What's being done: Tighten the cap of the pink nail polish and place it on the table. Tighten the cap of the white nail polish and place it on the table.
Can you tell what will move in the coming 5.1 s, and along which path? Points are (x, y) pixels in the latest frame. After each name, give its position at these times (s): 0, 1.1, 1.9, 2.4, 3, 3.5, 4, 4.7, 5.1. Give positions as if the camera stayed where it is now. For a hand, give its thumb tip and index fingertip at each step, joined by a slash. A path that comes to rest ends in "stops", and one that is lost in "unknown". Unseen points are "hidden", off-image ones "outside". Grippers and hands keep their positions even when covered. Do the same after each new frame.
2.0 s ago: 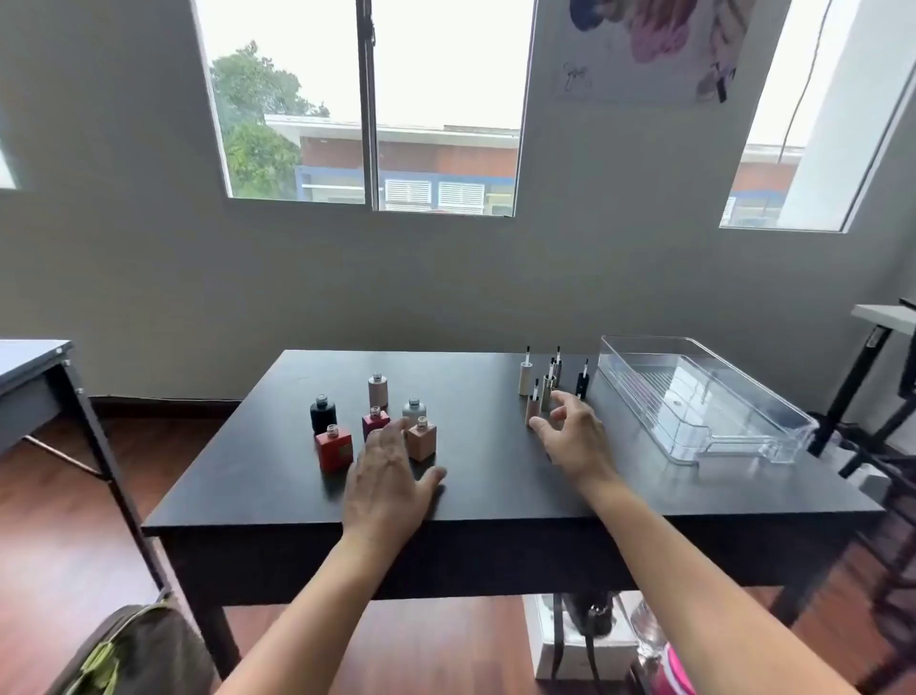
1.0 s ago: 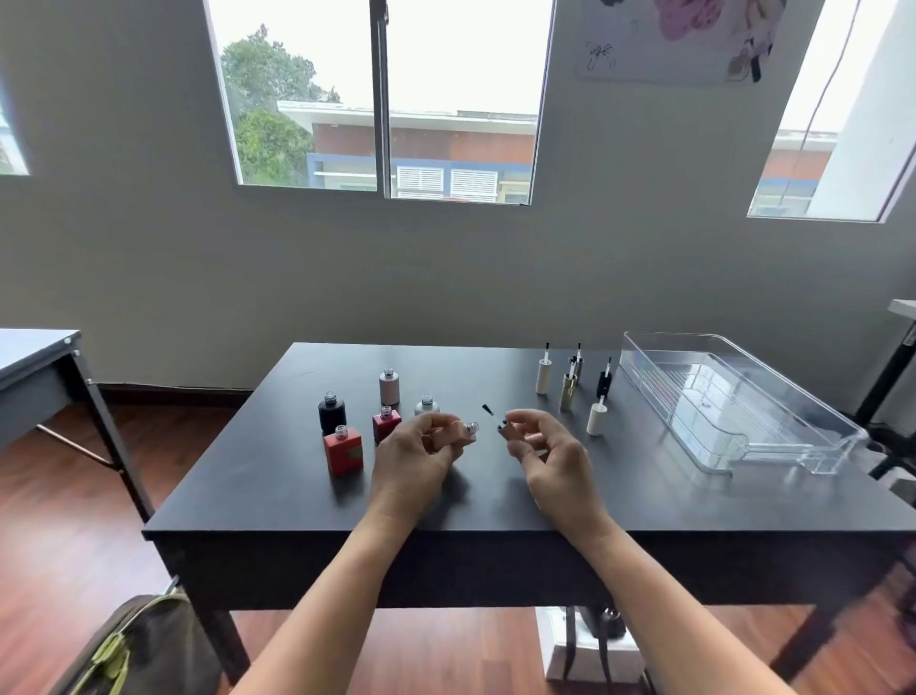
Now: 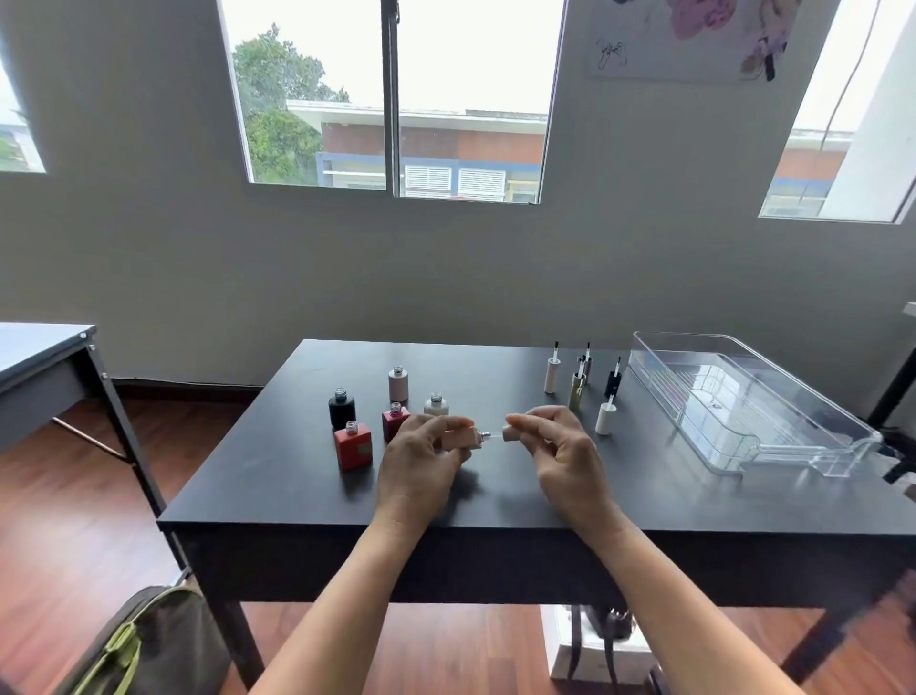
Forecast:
square peach-pink nail polish bottle: (461, 438) (464, 441) (465, 441) (466, 442) (479, 448) (489, 447) (501, 448) (489, 445) (489, 446)
peach-pink brush cap: (514, 433) (500, 439) (505, 441) (503, 441) (505, 450) (499, 414) (502, 417) (492, 413) (489, 412)
white brush cap: (605, 418) (605, 418) (605, 418) (605, 418) (605, 418) (606, 415) (607, 412) (544, 432) (538, 428)
left hand: (472, 449)/(472, 422) (473, 453)/(477, 424) (474, 454)/(479, 423) (476, 455)/(481, 424) (481, 459)/(480, 436) (497, 440)/(482, 428) (491, 448)/(490, 432) (488, 449)/(478, 421) (448, 445)/(446, 415)
right hand: (522, 434)/(506, 419) (510, 423)/(514, 447) (500, 456)/(505, 427) (502, 449)/(502, 427) (512, 445)/(505, 455) (592, 407)/(593, 409) (593, 421)/(602, 402) (533, 439)/(538, 419) (528, 439)/(537, 416)

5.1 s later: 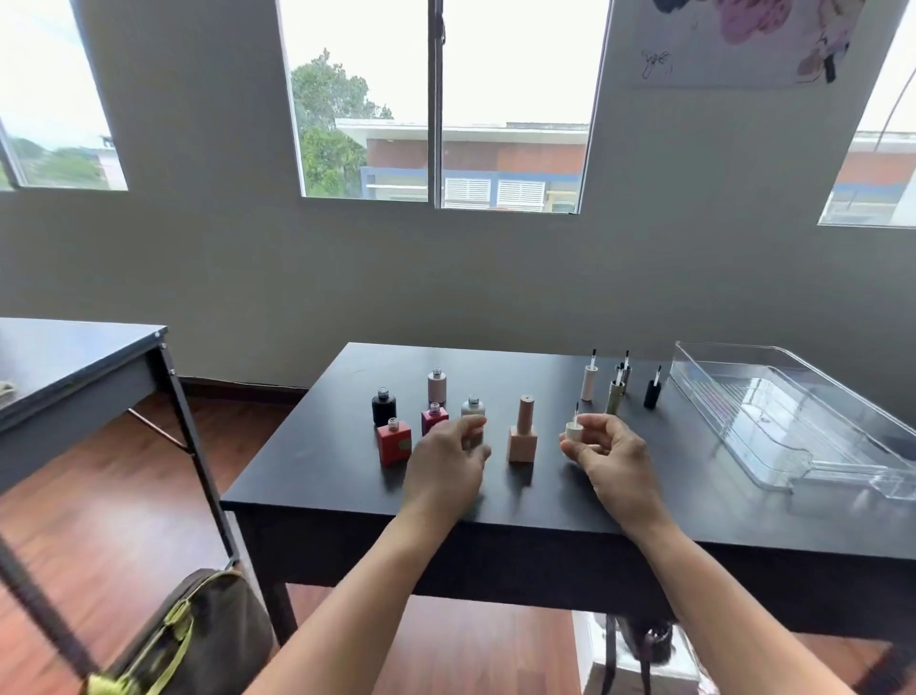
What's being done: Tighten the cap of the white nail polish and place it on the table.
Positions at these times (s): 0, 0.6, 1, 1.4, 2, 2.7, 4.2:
white nail polish bottle: (472, 411) (477, 409) (498, 425) (495, 442) (491, 448) (498, 453) (487, 450)
white brush cap: (574, 433) (585, 430) (595, 423) (575, 440) (556, 442) (533, 448) (524, 446)
left hand: (485, 445)/(482, 416) (483, 412)/(466, 396) (511, 436)/(505, 410) (510, 459)/(497, 426) (506, 465)/(503, 431) (512, 474)/(508, 436) (503, 465)/(499, 427)
right hand: (563, 443)/(573, 421) (573, 438)/(582, 421) (593, 425)/(588, 409) (566, 439)/(572, 431) (554, 446)/(551, 429) (545, 423)/(553, 462) (526, 452)/(533, 421)

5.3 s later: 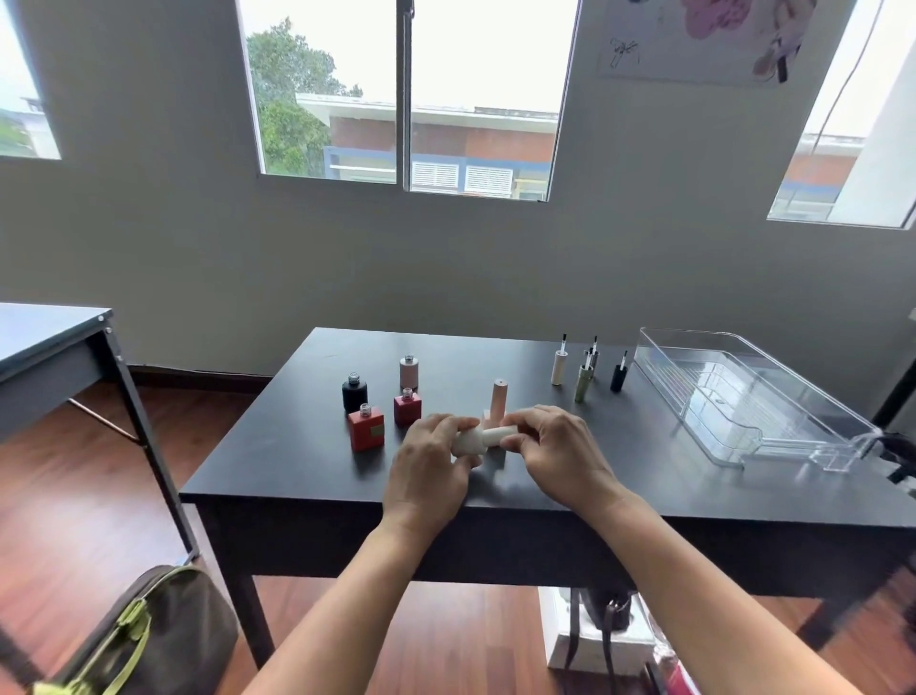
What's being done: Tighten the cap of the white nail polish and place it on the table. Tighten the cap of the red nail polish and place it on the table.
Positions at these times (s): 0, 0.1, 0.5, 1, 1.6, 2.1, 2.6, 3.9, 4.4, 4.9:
white brush cap: (499, 436) (500, 437) (491, 421) (472, 397) stops
square red nail polish bottle: (366, 428) (366, 428) (366, 428) (366, 428) (366, 428) (367, 428) (367, 427) (417, 429) (426, 437) (424, 438)
gold brush cap: (582, 384) (582, 384) (582, 384) (582, 384) (578, 387) (540, 413) (481, 410) (471, 422) (465, 432) (469, 436)
left hand: (474, 456)/(472, 419) (472, 455)/(474, 422) (473, 446)/(469, 414) (474, 426)/(464, 403) (473, 433)/(468, 404) (405, 422)/(398, 391) (377, 432)/(357, 420) (437, 445)/(431, 416) (442, 453)/(432, 426) (438, 455)/(430, 428)
right hand: (507, 437)/(500, 424) (508, 439)/(501, 426) (510, 439)/(510, 407) (579, 393)/(598, 372) (571, 393)/(573, 392) (528, 426)/(532, 404) (477, 424)/(485, 407) (488, 427)/(475, 411) (484, 427)/(482, 413) (474, 439)/(484, 411)

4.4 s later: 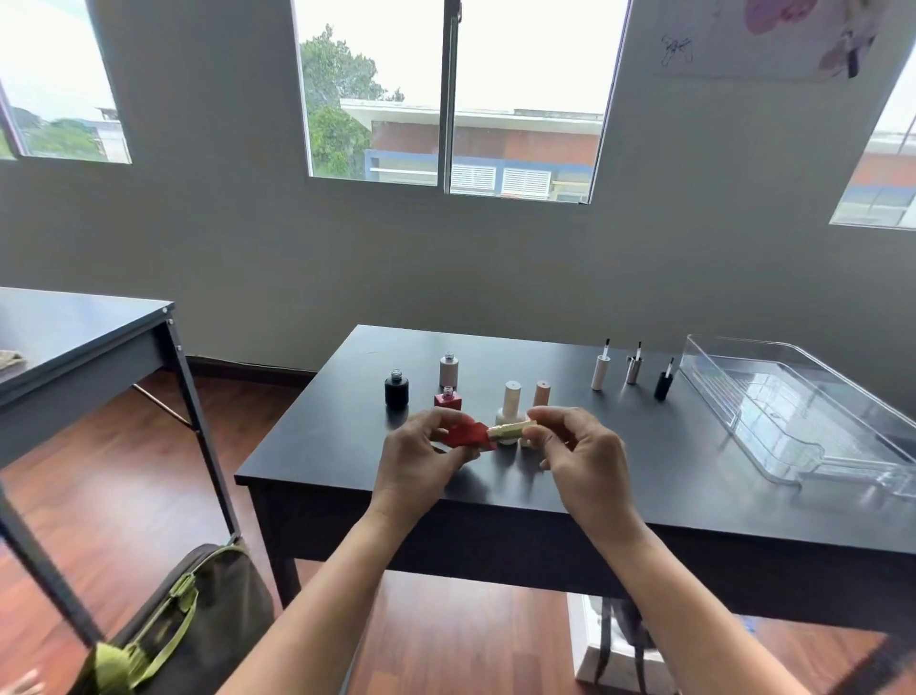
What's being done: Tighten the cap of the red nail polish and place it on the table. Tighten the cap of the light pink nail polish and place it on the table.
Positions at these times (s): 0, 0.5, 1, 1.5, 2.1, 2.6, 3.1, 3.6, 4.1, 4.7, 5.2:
square red nail polish bottle: (467, 436) (465, 436) (466, 439) (472, 439) (473, 446) (472, 417) (486, 413) (486, 413) (492, 407) stops
gold brush cap: (508, 431) (512, 436) (515, 440) (509, 441) (508, 446) (477, 386) (490, 379) stops
round light pink nail polish bottle: (448, 373) (448, 373) (448, 373) (448, 373) (448, 373) (448, 373) (448, 373) (448, 373) (448, 373) (450, 369) (467, 359)
light pink brush cap: (600, 373) (600, 373) (600, 373) (600, 373) (600, 373) (600, 373) (602, 368) (597, 372) (580, 392) stops
left hand: (482, 452)/(473, 424) (478, 453)/(471, 427) (479, 455)/(473, 427) (482, 455)/(481, 424) (477, 459)/(474, 430) (490, 420)/(472, 405) (483, 420)/(484, 387) (480, 422)/(483, 388) (437, 349)/(429, 321) (452, 375)/(436, 370) (479, 363)/(471, 354)
right hand: (526, 428)/(524, 414) (516, 440)/(526, 413) (514, 458)/(518, 424) (518, 446)/(513, 428) (529, 446)/(512, 450) (595, 381)/(591, 378) (594, 375)/(618, 357) (590, 376)/(592, 375) (569, 399)/(572, 386) (571, 397)/(576, 382) (571, 396)/(586, 379)

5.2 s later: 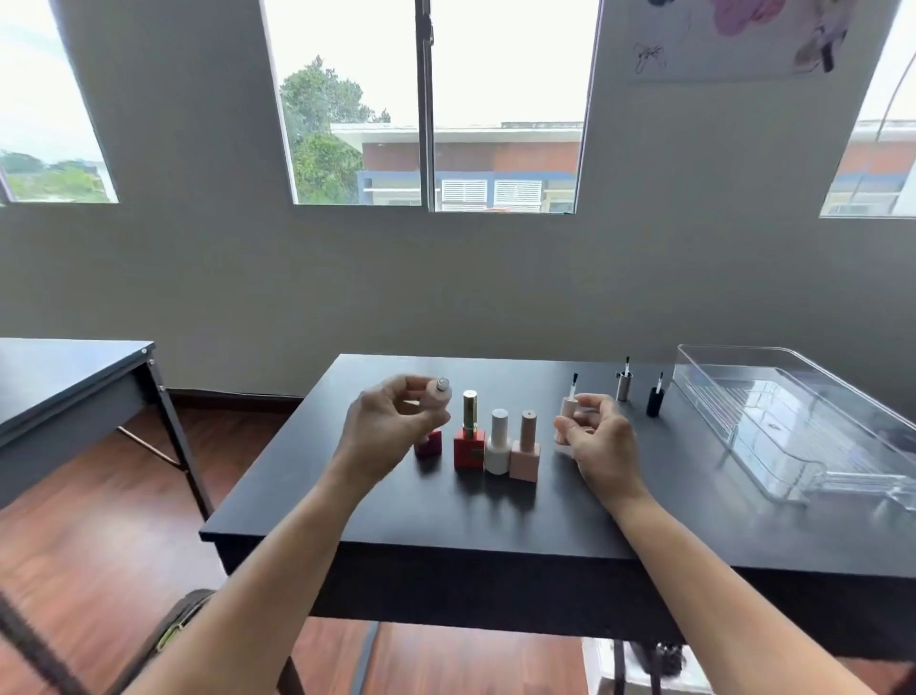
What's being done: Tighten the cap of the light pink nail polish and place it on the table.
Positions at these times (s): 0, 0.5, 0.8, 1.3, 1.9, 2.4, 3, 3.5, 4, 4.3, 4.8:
round light pink nail polish bottle: (435, 396) (479, 471) (475, 473) (477, 478) (476, 482) (477, 480) (481, 483) (480, 483) (481, 483) (484, 489) (492, 489)
light pink brush cap: (567, 411) (582, 436) (545, 460) (542, 459) (513, 472) (518, 476) (517, 481) (527, 482) (527, 481) (525, 484) (531, 475)
left hand: (451, 398)/(443, 387) (497, 486)/(492, 453) (492, 489)/(488, 452) (494, 498)/(493, 458) (496, 500)/(486, 468) (497, 502)/(489, 470) (495, 501)/(490, 469) (495, 502)/(492, 468) (495, 502)/(492, 468) (494, 505)/(494, 473) (504, 506)/(500, 475)
right hand: (556, 421)/(571, 402) (595, 437)/(585, 429) (563, 456)/(555, 452) (539, 458)/(543, 440) (529, 449)/(540, 474) (536, 468)/(536, 474) (527, 475)/(531, 457) (527, 493)/(534, 462) (536, 492)/(531, 472) (539, 484)/(533, 478) (541, 478)/(539, 456)

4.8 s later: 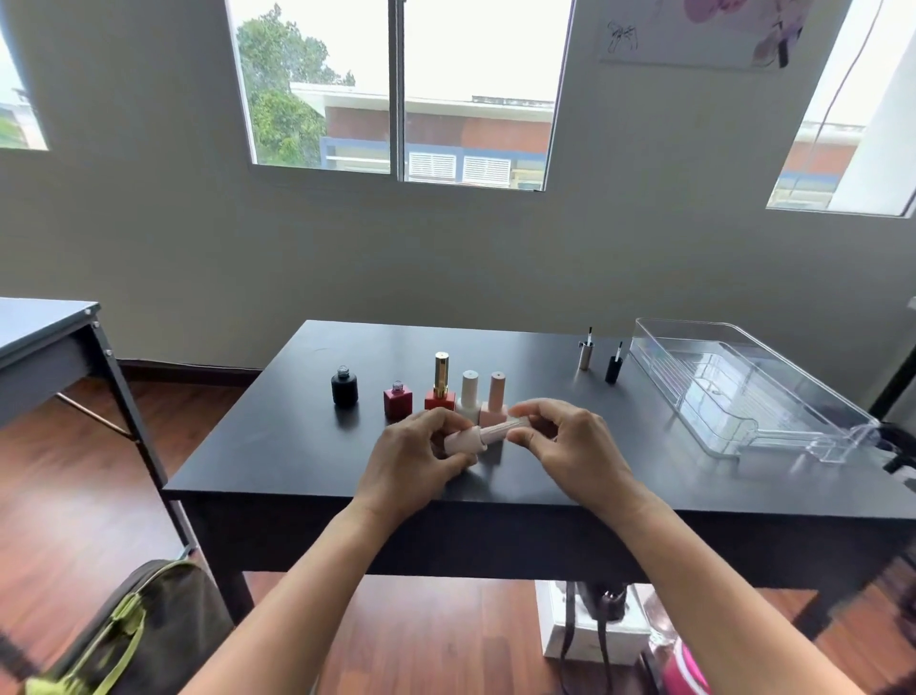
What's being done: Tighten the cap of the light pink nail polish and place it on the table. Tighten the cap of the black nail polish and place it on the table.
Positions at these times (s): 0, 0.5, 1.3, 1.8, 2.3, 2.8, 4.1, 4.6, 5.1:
round light pink nail polish bottle: (462, 443) (489, 434) (492, 440) stops
light pink brush cap: (499, 430) (501, 403) (497, 402) (493, 409) stops
black nail polish bottle: (343, 388) (343, 388) (343, 388) (343, 388) (343, 384) (378, 367) (450, 392) (451, 397) (454, 401)
black brush cap: (613, 368) (613, 368) (600, 369) (549, 393) (538, 387) (501, 350) (483, 384) (487, 391) (482, 397)
left hand: (473, 460)/(470, 431) (495, 451)/(486, 427) (498, 454)/(490, 426) (449, 411)/(434, 402) (361, 391)/(340, 368) (399, 381)/(388, 350) (463, 405)/(469, 368) (461, 412)/(471, 374) (465, 416)/(474, 375)
right hand: (508, 433)/(507, 413) (603, 378)/(633, 363) (591, 378)/(592, 366) (542, 404)/(546, 377) (536, 397)/(539, 370) (506, 361)/(507, 342) (500, 375)/(499, 369) (501, 365)/(531, 409) (491, 384)/(503, 405)

